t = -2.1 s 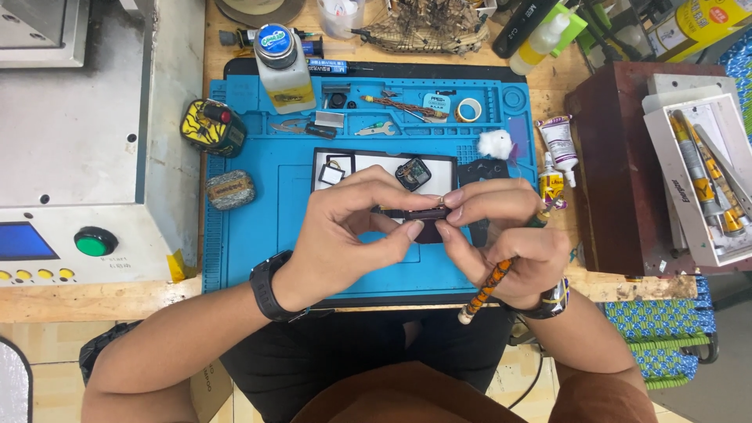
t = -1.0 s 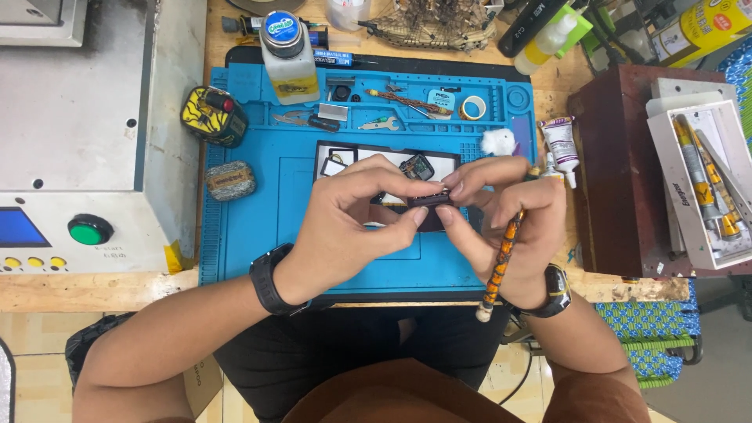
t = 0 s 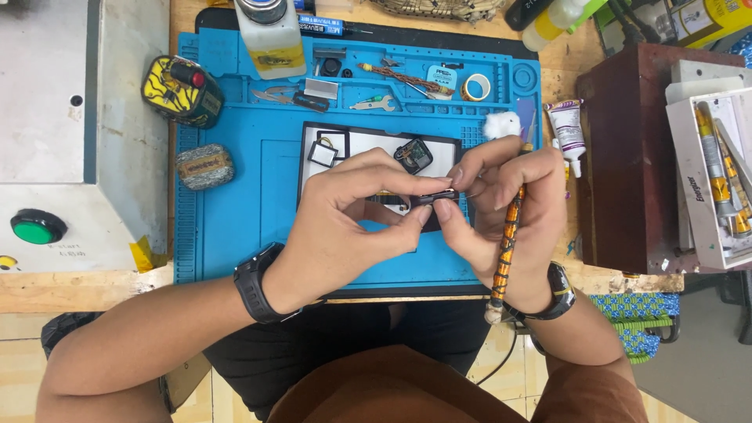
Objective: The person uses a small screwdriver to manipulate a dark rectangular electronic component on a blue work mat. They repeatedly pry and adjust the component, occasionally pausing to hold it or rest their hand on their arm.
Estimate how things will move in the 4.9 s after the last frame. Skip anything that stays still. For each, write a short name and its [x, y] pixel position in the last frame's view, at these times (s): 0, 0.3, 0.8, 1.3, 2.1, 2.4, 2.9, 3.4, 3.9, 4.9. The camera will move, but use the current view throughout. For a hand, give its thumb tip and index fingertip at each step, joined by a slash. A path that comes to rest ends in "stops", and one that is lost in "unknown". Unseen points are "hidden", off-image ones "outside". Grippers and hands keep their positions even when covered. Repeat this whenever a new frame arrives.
dark rectangular electronic component: [432, 202] [436, 203] [436, 205] [437, 205] [461, 188] [470, 182] [474, 200] [470, 195] [468, 199] [466, 199]
orange patterned screwdriver: [511, 227] [514, 225] [514, 224] [525, 225] [466, 329] [307, 412] [309, 384] [311, 381] stops
left hand: [428, 212]/[445, 183] [428, 212]/[447, 184] [427, 209]/[446, 184] [426, 203]/[442, 179] [437, 143]/[448, 108] [466, 165]/[481, 143] [468, 188]/[484, 164] [462, 182]/[480, 156] [461, 185]/[478, 163] [457, 185]/[473, 164]
right hand: [441, 204]/[501, 192] [443, 204]/[504, 195] [443, 205]/[503, 194] [459, 195]/[504, 187] [395, 276]/[411, 261] [248, 416]/[207, 421] [255, 383]/[215, 398] [254, 379]/[221, 395] [251, 371]/[214, 395] [249, 375]/[213, 392]

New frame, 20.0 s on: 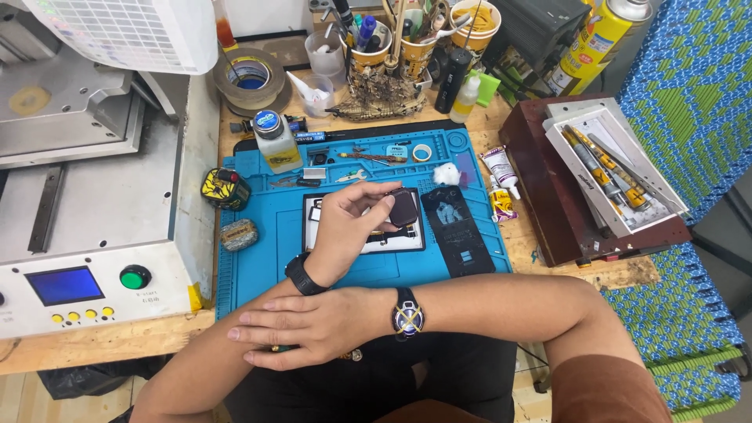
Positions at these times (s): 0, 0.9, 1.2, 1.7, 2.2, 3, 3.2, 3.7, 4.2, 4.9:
dark rectangular electronic component: [402, 209] [402, 207] [405, 207] [394, 202] [385, 197] [392, 199] [393, 199] [393, 199] [394, 199] [383, 194]
orange patterned screwdriver: [314, 351] [315, 350] [316, 352] [317, 387] [521, 254] [501, 243] [500, 244] [499, 245] [503, 247] [490, 208]
left hand: [393, 199]/[401, 186] [393, 197]/[401, 186] [394, 198]/[403, 186] [384, 196]/[389, 180] [375, 190]/[382, 176] [381, 193]/[387, 175] [382, 194]/[388, 175] [383, 194]/[388, 175] [383, 193]/[390, 175] [370, 189]/[375, 169]
right hand: [273, 351]/[248, 356] [272, 357]/[246, 355] [274, 354]/[248, 356] outside/[235, 395] [469, 223]/[464, 228] [461, 230]/[458, 232] [459, 230]/[457, 232] [457, 232]/[455, 232] [460, 230]/[455, 229] [430, 196]/[422, 189]

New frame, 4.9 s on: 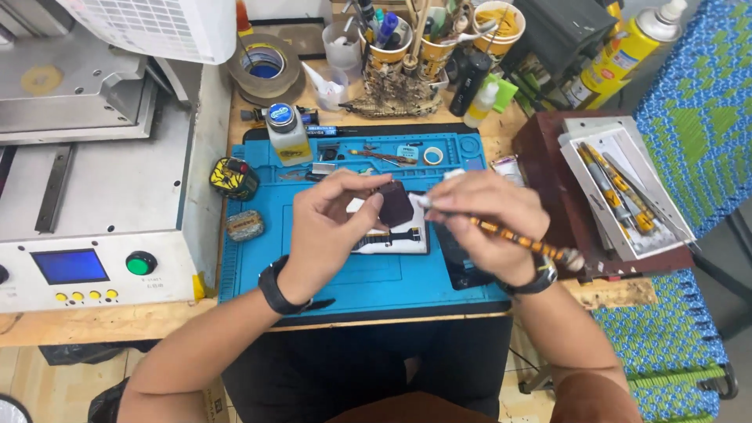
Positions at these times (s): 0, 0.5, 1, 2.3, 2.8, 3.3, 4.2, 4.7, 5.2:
dark rectangular electronic component: [394, 204] [377, 213] [377, 215] [379, 218] [380, 217] [391, 226] stops
orange patterned screwdriver: [503, 233] [443, 265] [436, 266] [436, 268] [437, 268] [456, 214] [451, 228] stops
left hand: [381, 198]/[387, 178] [370, 214]/[375, 193] [371, 218]/[375, 199] [373, 220]/[377, 200] [374, 219]/[377, 200] [382, 227]/[389, 208] [387, 233]/[390, 215] stops
right hand: [442, 214]/[434, 206] [411, 256]/[404, 234] [403, 254]/[401, 233] [400, 248]/[399, 231] [403, 249]/[400, 233] [418, 217]/[448, 199] [406, 227]/[447, 219] [406, 229]/[443, 228] [407, 231]/[442, 226]

